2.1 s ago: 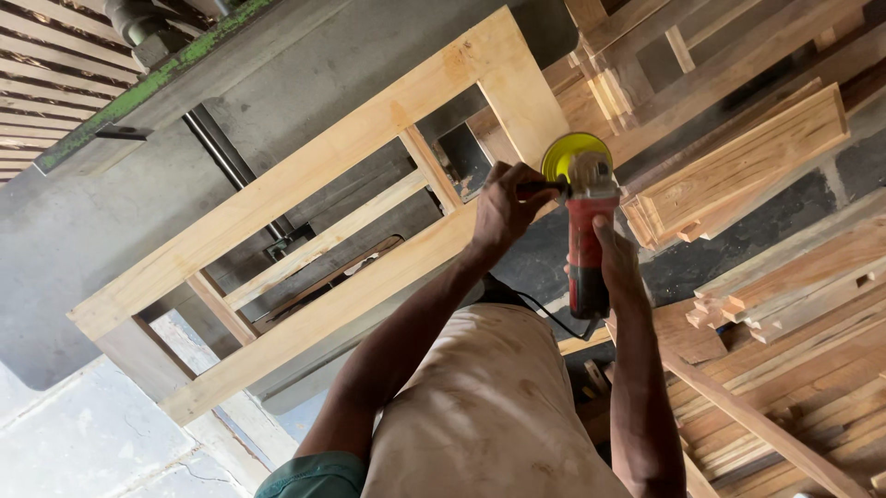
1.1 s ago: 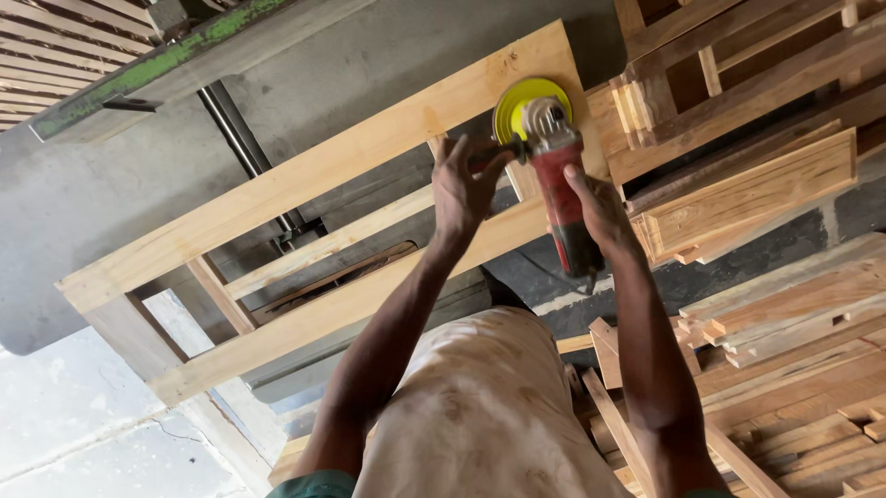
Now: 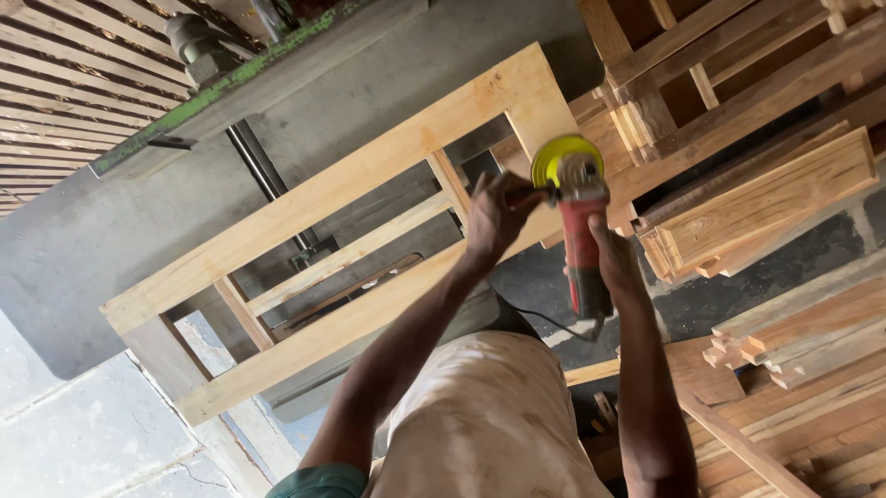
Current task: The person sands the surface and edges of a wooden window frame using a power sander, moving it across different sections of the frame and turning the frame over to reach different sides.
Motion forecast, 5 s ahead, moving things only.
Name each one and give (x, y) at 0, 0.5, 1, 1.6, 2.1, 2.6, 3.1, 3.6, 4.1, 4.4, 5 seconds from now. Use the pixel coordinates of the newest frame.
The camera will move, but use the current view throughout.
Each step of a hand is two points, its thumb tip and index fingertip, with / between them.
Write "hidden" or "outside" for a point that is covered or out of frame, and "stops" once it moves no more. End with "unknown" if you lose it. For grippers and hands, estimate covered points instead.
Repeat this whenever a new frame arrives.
red power sander with yellow disc: (581, 217) (543, 110) (453, 159) (420, 190) (311, 261) (437, 393) (484, 438) (217, 345) (183, 340) (218, 326) (270, 295)
left hand: (543, 197)/(529, 190) (498, 88)/(481, 81) (408, 144)/(388, 141) (374, 183)/(355, 181) (268, 287)/(252, 282) (348, 401)/(346, 370) (430, 417)/(417, 363) (176, 370)/(167, 367) (151, 364)/(146, 366) (185, 348)/(177, 348) (234, 315)/(224, 317)
right hand: (598, 217)/(576, 242) (558, 110)/(540, 142) (462, 158)/(457, 189) (426, 192)/(427, 218) (314, 271)/(334, 266) (492, 387)/(501, 373) (503, 453)/(535, 410) (230, 348)/(261, 345) (177, 347)/(228, 341) (213, 332)/(255, 328) (266, 300)/(304, 302)

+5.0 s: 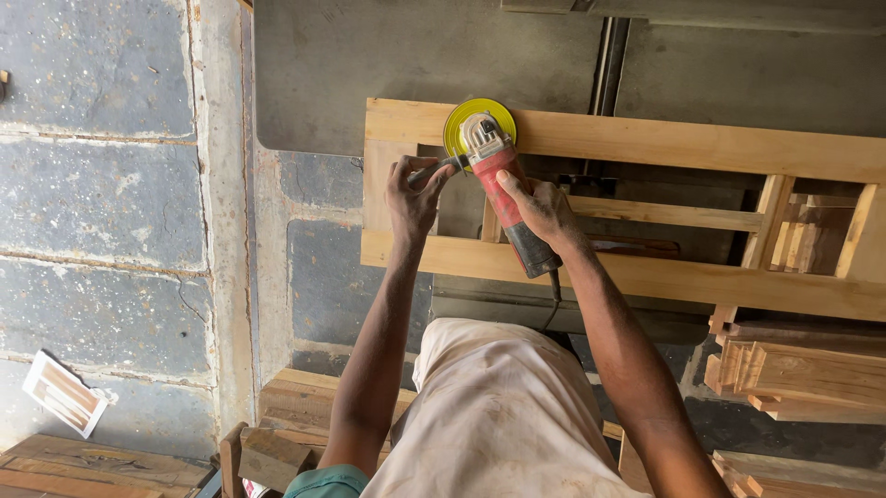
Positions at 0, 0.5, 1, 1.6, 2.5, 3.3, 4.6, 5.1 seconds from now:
red power sander with yellow disc: (497, 173) (528, 176) (588, 180) (671, 187) (804, 193) outside (674, 206) (606, 208)
left hand: (450, 168)/(433, 162) (482, 169)/(463, 165) (543, 167)/(522, 162) (632, 170)/(609, 161) (773, 164)/(745, 150) outside (650, 157)/(638, 139) (570, 164)/(561, 148)
right hand: (504, 175)/(506, 200) (537, 179)/(534, 206) (599, 184)/(585, 211) (684, 192)/(656, 222) (830, 197)/(775, 228) outside/(883, 232) (694, 219)/(649, 223) (621, 222)/(586, 232)

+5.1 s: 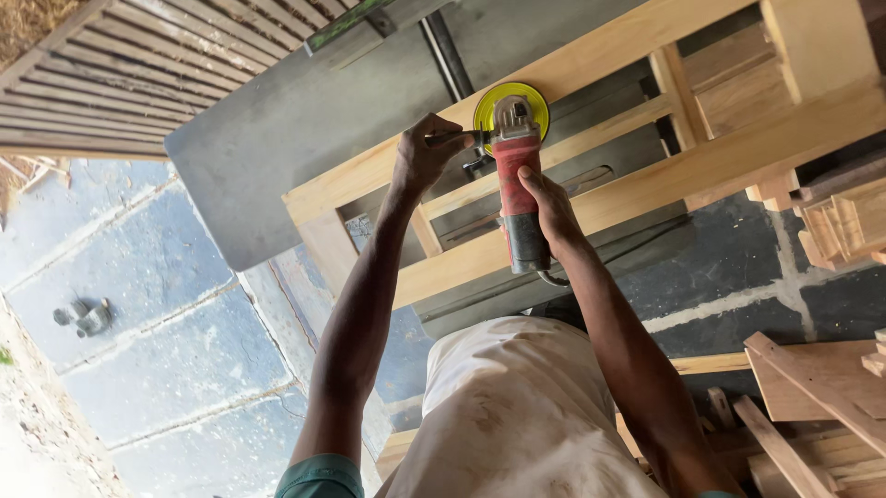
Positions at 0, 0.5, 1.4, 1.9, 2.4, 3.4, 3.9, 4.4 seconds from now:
red power sander with yellow disc: (518, 160) (560, 177) (582, 152) (520, 177) (446, 212) (430, 233) (443, 293) (458, 326)
left hand: (468, 140)/(457, 130) (501, 186)/(490, 180) (533, 122)/(517, 108) (471, 150)/(456, 139) (398, 193)/(385, 186) (387, 235)/(372, 233) (400, 301)/(387, 299) (415, 338)/(399, 337)
right hand: (525, 167)/(512, 190) (578, 209)/(575, 193) (593, 174)/(571, 182) (526, 188)/(512, 202) (447, 224)/(445, 237) (440, 238)/(447, 256) (452, 299)/(460, 309) (472, 333)/(478, 336)

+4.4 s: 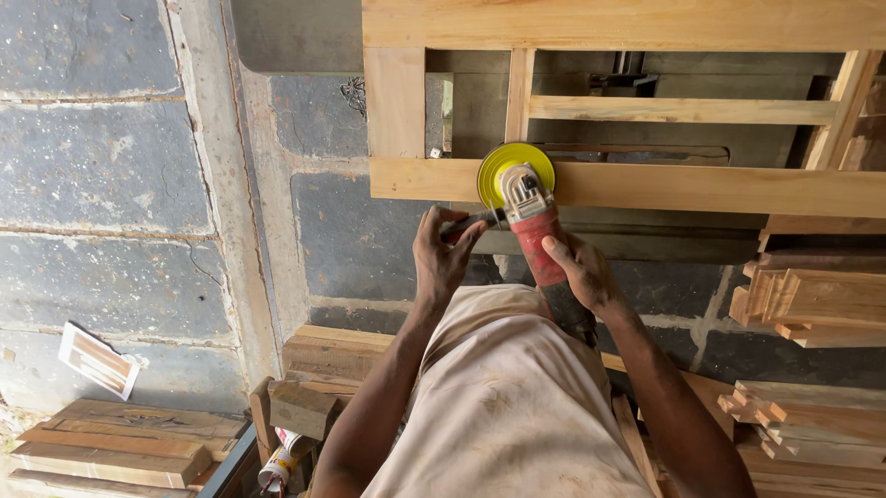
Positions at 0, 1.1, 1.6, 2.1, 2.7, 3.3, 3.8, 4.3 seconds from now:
red power sander with yellow disc: (534, 228) (653, 165) (757, 168) (842, 168) outside outside (869, 218) outside
left hand: (484, 225)/(461, 218) (599, 162)/(574, 161) (709, 157)/(676, 152) (797, 150)/(762, 141) outside/(856, 111) (851, 135)/(824, 120) (836, 196)/(806, 180) (732, 214)/(752, 143)
right hand: (551, 240)/(540, 249) (670, 173)/(651, 197) (780, 174)/(742, 199) (865, 175)/(808, 201) outside/(880, 185) outside/(848, 190) (885, 228)/(825, 237) outside

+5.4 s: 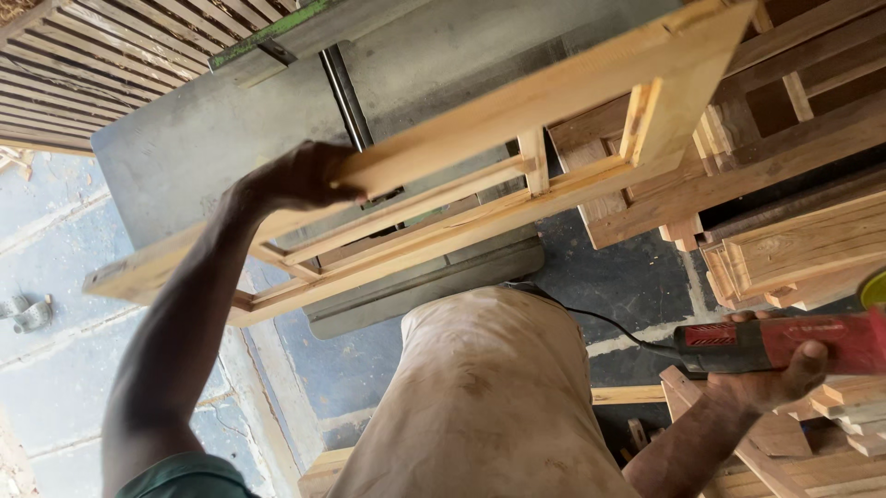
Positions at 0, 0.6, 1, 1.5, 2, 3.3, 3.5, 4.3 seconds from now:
red power sander with yellow disc: (817, 340) (769, 320) (780, 306) (730, 302) (586, 291) (210, 275) (227, 293) (257, 337)
light wooden window frame: (422, 201) (413, 179) (422, 188) stops
left hand: (372, 196)/(364, 170) (376, 109)/(365, 111) (435, 201)/(409, 159) (310, 261)/(263, 268) (277, 281)/(231, 297) (179, 287)/(164, 288) (198, 307)/(185, 309) (226, 359)/(221, 361)
right hand: (807, 344)/(823, 309) (741, 330)/(730, 307) (752, 312)/(746, 289) (771, 309)/(738, 280) (581, 298)/(592, 262) (208, 275)/(234, 281) (224, 296)/(249, 298) (254, 340)/(287, 338)

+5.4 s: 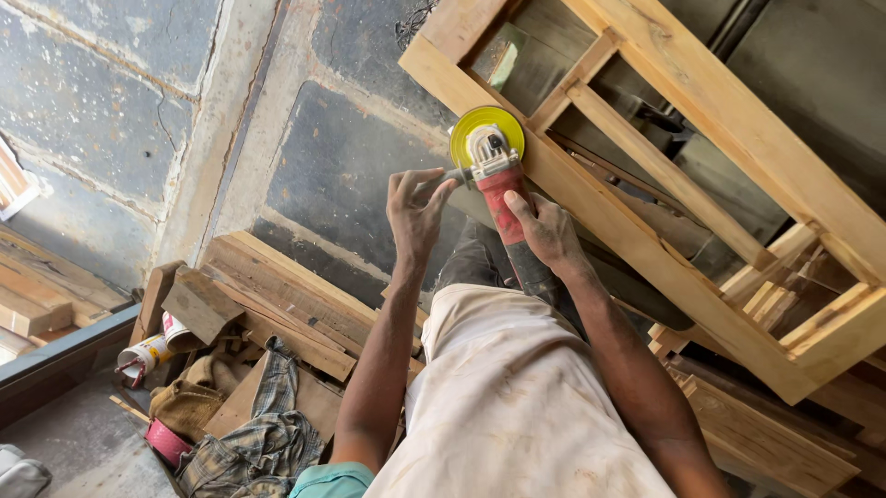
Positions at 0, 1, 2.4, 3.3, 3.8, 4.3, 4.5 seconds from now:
red power sander with yellow disc: (501, 190) (687, 323) (841, 424) outside outside (847, 388) (834, 396)
left hand: (453, 185)/(440, 172) (655, 310)/(643, 293) (851, 395)/(844, 373) outside outside (862, 353)/(867, 333) (849, 364)/(851, 343)
right hand: (511, 196)/(512, 207) (702, 336)/(673, 332) (850, 433)/(790, 421) outside/(884, 314) outside/(834, 354) (848, 397)/(791, 386) (835, 406)/(778, 395)

